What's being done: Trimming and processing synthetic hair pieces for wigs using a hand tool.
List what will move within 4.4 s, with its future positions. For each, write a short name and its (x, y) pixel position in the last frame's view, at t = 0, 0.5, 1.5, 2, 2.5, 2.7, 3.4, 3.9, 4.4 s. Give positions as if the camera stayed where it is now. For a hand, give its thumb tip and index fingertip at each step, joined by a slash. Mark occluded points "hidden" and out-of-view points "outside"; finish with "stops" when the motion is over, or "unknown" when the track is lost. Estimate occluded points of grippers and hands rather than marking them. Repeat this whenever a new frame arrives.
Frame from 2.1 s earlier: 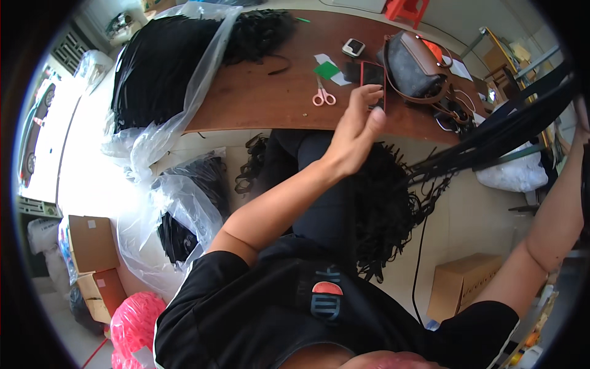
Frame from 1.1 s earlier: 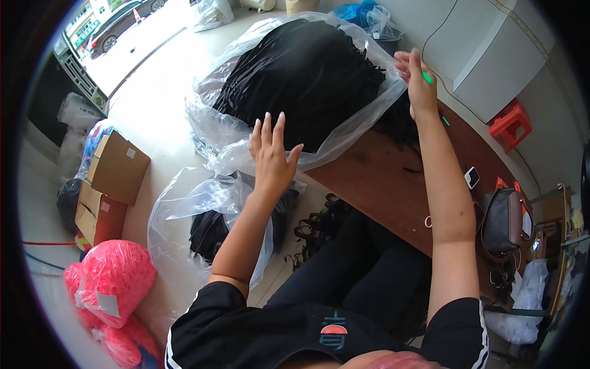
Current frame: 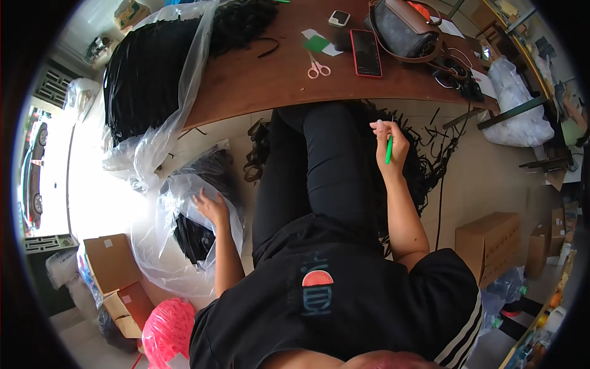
green-handled pick tool: (389, 148) (344, 177) (314, 164) (315, 163) (318, 162) (317, 162) (317, 159) (324, 153) (276, 149)
stack of slit black sheets: hidden hidden (202, 237) (202, 242) (202, 242) (203, 244) (206, 244) (157, 252) (182, 202)
left hand: (218, 193)/(202, 189) (231, 222)/(230, 221) (191, 230)/(184, 235) (197, 228)/(191, 230) (197, 233)/(191, 234) (197, 236)/(191, 236) (200, 238)/(198, 236) (125, 230)/(120, 234) (126, 184)/(139, 181)
right hand: (379, 122)/(376, 126) (329, 160)/(330, 161) (298, 150)/(303, 152) (302, 149)/(307, 153) (304, 147)/(309, 152) (304, 147)/(308, 152) (302, 146)/(303, 151) (302, 142)/(305, 152) (252, 154)/(268, 143)

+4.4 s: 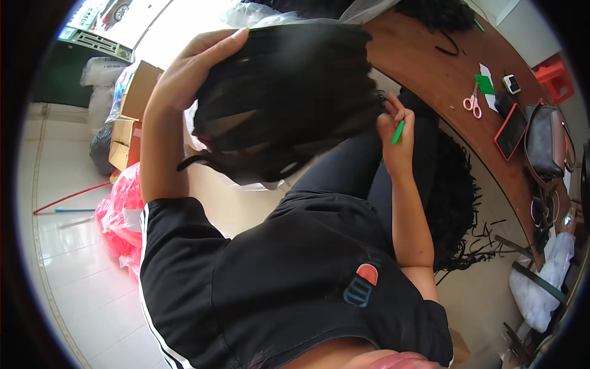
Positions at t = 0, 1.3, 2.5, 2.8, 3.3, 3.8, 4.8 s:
green-handled pick tool: (398, 131) (487, 316) (452, 186) (430, 177) (467, 182) (450, 170) (446, 175)
stack of slit black sheets: (281, 97) (469, 252) (384, 184) (393, 172) (405, 175) (399, 169) (399, 168)
left hand: (244, 32)/(255, 42) (413, 292)/(470, 225) (365, 154)/(364, 150) (396, 138)/(393, 143) (396, 140)/(398, 147) (406, 150)/(407, 149) (410, 148)/(408, 149)
right hand: (376, 115)/(394, 120) (513, 281)/(501, 302) (457, 169)/(437, 159) (413, 162)/(425, 159) (461, 161)/(456, 148) (427, 155)/(426, 152) (423, 156)/(428, 153)

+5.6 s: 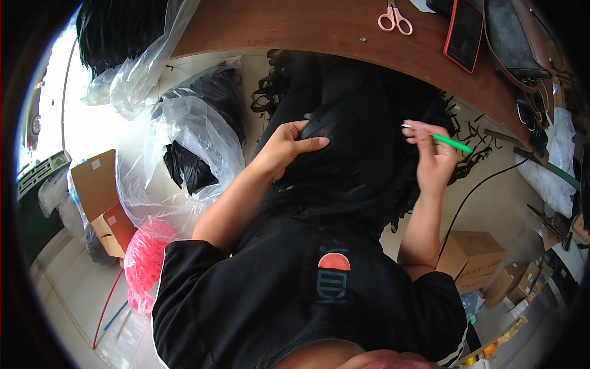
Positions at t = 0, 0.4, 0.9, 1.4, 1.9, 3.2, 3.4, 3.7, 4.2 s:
green-handled pick tool: (446, 140) (392, 155) (390, 162) (504, 165) hidden (414, 121) (413, 114) (406, 120) (415, 138)
stack of slit black sheets: (341, 152) (339, 146) (341, 147) (357, 141) (351, 125) (356, 147) (357, 145) (358, 147) (361, 145)
left hand: (326, 142)/(328, 136) (336, 144)/(337, 136) (337, 144)/(339, 138) (324, 143)/(322, 136) (314, 137)/(316, 130) (366, 147)/(375, 113) (367, 146)/(376, 113) (366, 145)/(375, 113) (376, 115)/(352, 82)
right hand: (424, 128)/(419, 127) (360, 143)/(359, 140) (358, 147)/(360, 143) (486, 131)/(484, 127) (510, 158)/(503, 154) (404, 104)/(409, 106) (405, 98)/(407, 100) (393, 106)/(396, 107) (397, 114)/(409, 125)

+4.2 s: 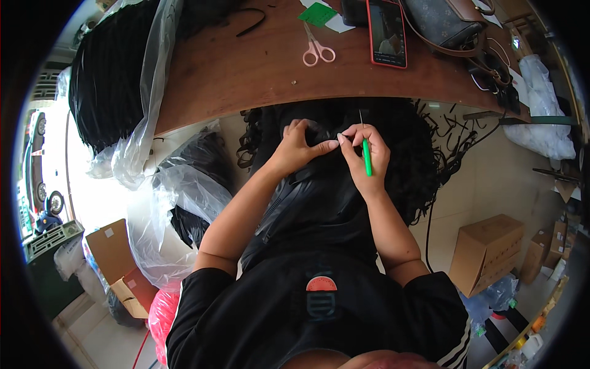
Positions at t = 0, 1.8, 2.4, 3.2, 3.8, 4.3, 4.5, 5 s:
green-handled pick tool: (366, 152) (373, 184) (363, 193) (338, 201) (414, 152) (420, 169) (403, 166) (369, 188)
stack of slit black sheets: (323, 175) (301, 176) (300, 177) (300, 182) (321, 170) (343, 169) (327, 186) (296, 188)
left hand: (330, 144)/(304, 121) (310, 183)/(323, 183) (311, 185)/(323, 186) (306, 184)/(317, 187) (319, 179)/(333, 195) (321, 129)/(315, 124) (310, 187)/(284, 158) (249, 175)/(254, 180)
right hand: (343, 137)/(356, 143) (339, 181)/(337, 179) (328, 186)/(332, 184) (317, 189)/(321, 179) (402, 132)/(410, 134) (405, 152)/(411, 158) (386, 152)/(395, 159) (348, 173)/(359, 176)

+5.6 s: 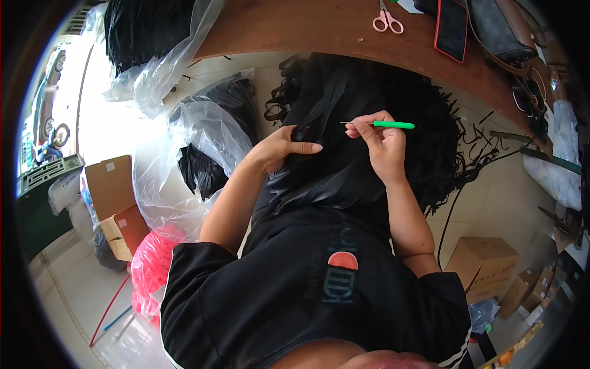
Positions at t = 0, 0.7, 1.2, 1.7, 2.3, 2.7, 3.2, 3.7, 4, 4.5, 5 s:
green-handled pick tool: (387, 125) (393, 154) (372, 181) (508, 150) (386, 158) (363, 184) (461, 124) (389, 161) (390, 167) (504, 137) (391, 155)
left hand: (315, 147)/(318, 133) (335, 156)/(333, 136) (334, 156)/(331, 135) (303, 134)/(301, 126) (333, 155)/(334, 142) (340, 158)/(337, 141) (316, 147)/(315, 145) (335, 159)/(337, 142) (342, 158)/(339, 148) (310, 141)/(306, 133) (337, 160)/(337, 146)
right hand: (358, 122)/(358, 122) (362, 149)/(365, 147) (347, 158)/(355, 153) (500, 136)/(496, 138) (359, 150)/(358, 148) (348, 159)/(355, 157) (446, 111)/(440, 114) (360, 153)/(360, 150) (360, 157)/(363, 155) (497, 121)/(494, 123) (365, 150)/(361, 148)

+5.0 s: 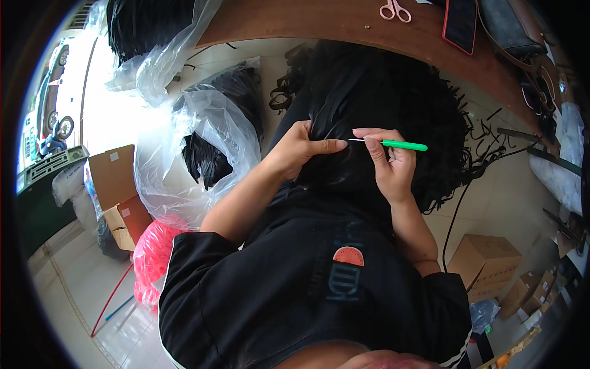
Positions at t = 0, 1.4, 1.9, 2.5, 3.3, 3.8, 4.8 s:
green-handled pick tool: (397, 144) (399, 146) (388, 163) (462, 119) (368, 181) (478, 120) (410, 162)
stack of slit black sheets: (343, 134) (343, 136) (343, 137) (341, 135) (347, 135) (346, 137) (354, 142)
left hand: (341, 149)/(341, 134) (340, 151)/(341, 137) (343, 151)/(344, 134) (327, 144)/(323, 138) (349, 156)/(349, 135) (321, 135)/(322, 134) (356, 156)/(355, 143)
right hand: (369, 137)/(366, 136) (373, 141)/(370, 140) (365, 148)/(364, 145) (448, 107)/(442, 109) (356, 157)/(360, 153) (470, 113)/(468, 112) (384, 152)/(380, 150)

